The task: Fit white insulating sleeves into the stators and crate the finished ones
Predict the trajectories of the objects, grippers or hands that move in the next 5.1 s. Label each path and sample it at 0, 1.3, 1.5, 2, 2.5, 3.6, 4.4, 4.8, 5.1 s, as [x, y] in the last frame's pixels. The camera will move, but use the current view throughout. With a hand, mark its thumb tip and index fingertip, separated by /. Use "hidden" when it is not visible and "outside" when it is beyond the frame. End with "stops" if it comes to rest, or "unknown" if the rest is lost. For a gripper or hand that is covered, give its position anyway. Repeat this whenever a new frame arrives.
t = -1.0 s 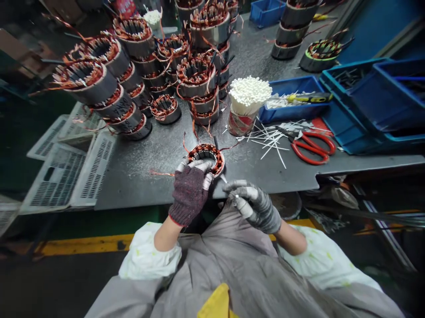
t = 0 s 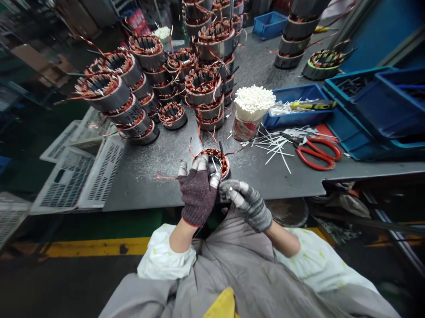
copper-wound stator: [211, 166] [211, 166] [210, 167] [218, 172] [218, 175] [215, 170] stops
thin white sleeve strip: [215, 166] [239, 191] [224, 182] [236, 170] [249, 158] [252, 150] [251, 148] [249, 152] [249, 153]
thin white sleeve strip: hidden hidden hidden hidden hidden hidden [249, 172] [227, 188] [226, 183]
left hand: [216, 174]/[210, 161] [221, 181]/[223, 173] [218, 183]/[220, 173] [222, 191]/[224, 185] [218, 193]/[221, 189] [217, 184]/[222, 180] [219, 187]/[223, 181] [219, 185]/[220, 180] [220, 183]/[222, 178]
right hand: [229, 192]/[225, 190] [258, 168]/[248, 175] [228, 183]/[230, 186] [234, 175]/[232, 176] [227, 179]/[224, 183] unknown

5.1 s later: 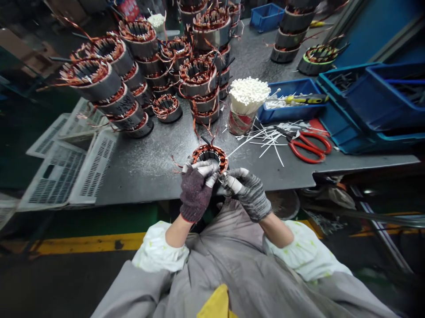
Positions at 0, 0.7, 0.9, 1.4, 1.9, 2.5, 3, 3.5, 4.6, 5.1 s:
thin white sleeve strip: [242, 144] [240, 146] [240, 146] [242, 147] [240, 147] [240, 147] [239, 145] [223, 144] [227, 126] [217, 122]
thin white sleeve strip: [220, 174] [220, 176] [220, 176] [223, 179] [221, 178] [222, 177] [222, 177] hidden [244, 142] [238, 133]
left hand: [214, 174]/[215, 169] [216, 179]/[220, 172] [216, 180]/[221, 172] [216, 182]/[221, 173] [216, 180]/[220, 172] [217, 181]/[222, 172] [217, 177]/[218, 170] [217, 185]/[220, 178] [213, 182]/[218, 177] [216, 176]/[220, 170]
right hand: [225, 179]/[225, 180] [222, 177]/[225, 179] [222, 177]/[224, 178] [223, 177]/[225, 178] [221, 180]/[220, 179] [221, 177]/[218, 178] [230, 176]/[228, 178] [228, 170]/[226, 173] [265, 112]/[267, 111] [284, 105]/[283, 105]

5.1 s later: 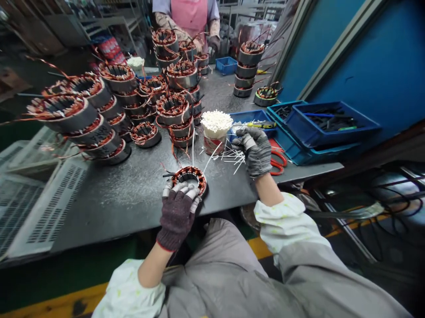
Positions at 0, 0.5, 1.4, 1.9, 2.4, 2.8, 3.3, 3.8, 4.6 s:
red-handled scissors: [276, 157] [276, 157] [276, 157] [276, 157] [276, 157] [276, 157] [276, 157] [276, 157] [253, 182]
thin white sleeve strip: [193, 148] [194, 147] [192, 146] [190, 147] [189, 148] [189, 149] [190, 149] [189, 161] [189, 181]
thin white sleeve strip: hidden [237, 120] [202, 206] [199, 194] [200, 197] [202, 196] [208, 188] [214, 179] [223, 169]
left hand: [196, 198]/[200, 192] [197, 198]/[200, 191] [194, 198]/[196, 191] [194, 196]/[194, 190] [197, 202]/[201, 192] [198, 199]/[200, 191] [193, 201]/[194, 195] [202, 202]/[201, 200] [189, 196]/[189, 196]
right hand: [244, 134]/[244, 134] [238, 115]/[238, 118] [220, 231]/[209, 232] [203, 201]/[202, 197] [202, 198]/[202, 197] [212, 192]/[211, 198] [205, 194]/[202, 201] [221, 172]/[217, 175] [243, 187]/[247, 178]

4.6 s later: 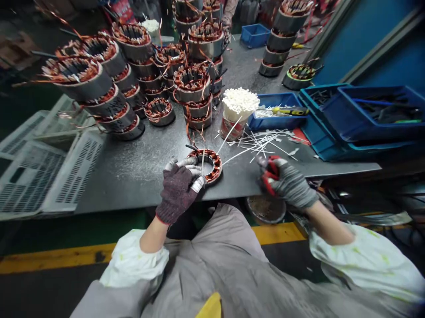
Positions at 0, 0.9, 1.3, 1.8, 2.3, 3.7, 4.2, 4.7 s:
copper-wound stator: [204, 167] [201, 167] [200, 169] [200, 168] [199, 171] [151, 98] stops
copper-wound stator: [192, 83] [192, 83] [192, 83] [192, 83] [192, 83] [190, 83] [198, 168] [199, 173]
red-handled scissors: [268, 172] [245, 176] [241, 170] [244, 172] [247, 174] [254, 159] stops
thin white sleeve strip: [203, 163] [201, 164] [201, 166] [205, 172] hidden hidden hidden hidden
left hand: [201, 178]/[202, 178] [200, 181]/[200, 180] [201, 183]/[200, 182] [192, 181]/[195, 173] [199, 186]/[201, 174] [204, 98]/[197, 87] [204, 179]/[201, 168] [168, 158]/[184, 159]
right hand: [259, 176]/[264, 166] [234, 177]/[243, 165] [230, 172]/[240, 169] unknown

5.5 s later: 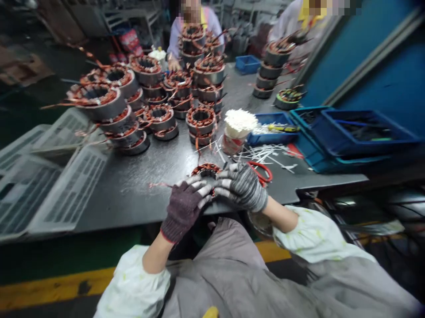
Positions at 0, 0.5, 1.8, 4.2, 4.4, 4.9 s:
copper-wound stator: [207, 180] [211, 180] [211, 182] [209, 184] [208, 183] [217, 191]
thin white sleeve strip: hidden hidden [232, 198] [223, 194] [229, 193] [243, 191]
left hand: [208, 196]/[213, 187] [211, 196]/[215, 188] [214, 196]/[216, 187] [218, 199]/[217, 190] [211, 199]/[211, 194] [213, 210]/[216, 201]
right hand: [219, 188]/[219, 185] [269, 116]/[263, 123] [253, 228]/[253, 233] [224, 195]/[224, 202] [227, 196]/[220, 201] [235, 190]/[226, 183]

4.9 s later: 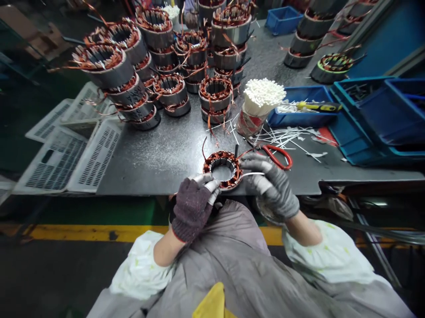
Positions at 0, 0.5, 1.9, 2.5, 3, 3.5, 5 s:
copper-wound stator: [222, 170] [218, 168] [212, 163] [212, 163] [210, 164] [212, 161] [213, 168]
thin white sleeve strip: [251, 174] [255, 150] [246, 139] [247, 142] [244, 143] [245, 142] [232, 126]
thin white sleeve strip: hidden hidden [227, 186] [224, 178] [235, 182] [246, 186] [246, 161]
left hand: [216, 190]/[221, 182] [222, 189]/[225, 184] [217, 178]/[218, 173] [220, 178]/[225, 170] [221, 180]/[225, 172] [218, 181]/[221, 174] [214, 186]/[219, 182]
right hand: [242, 172]/[234, 164] [228, 168]/[224, 174] [244, 204]/[232, 208] [226, 181]/[227, 180] [228, 177]/[228, 181] [232, 177]/[226, 180] [255, 149]/[250, 143]

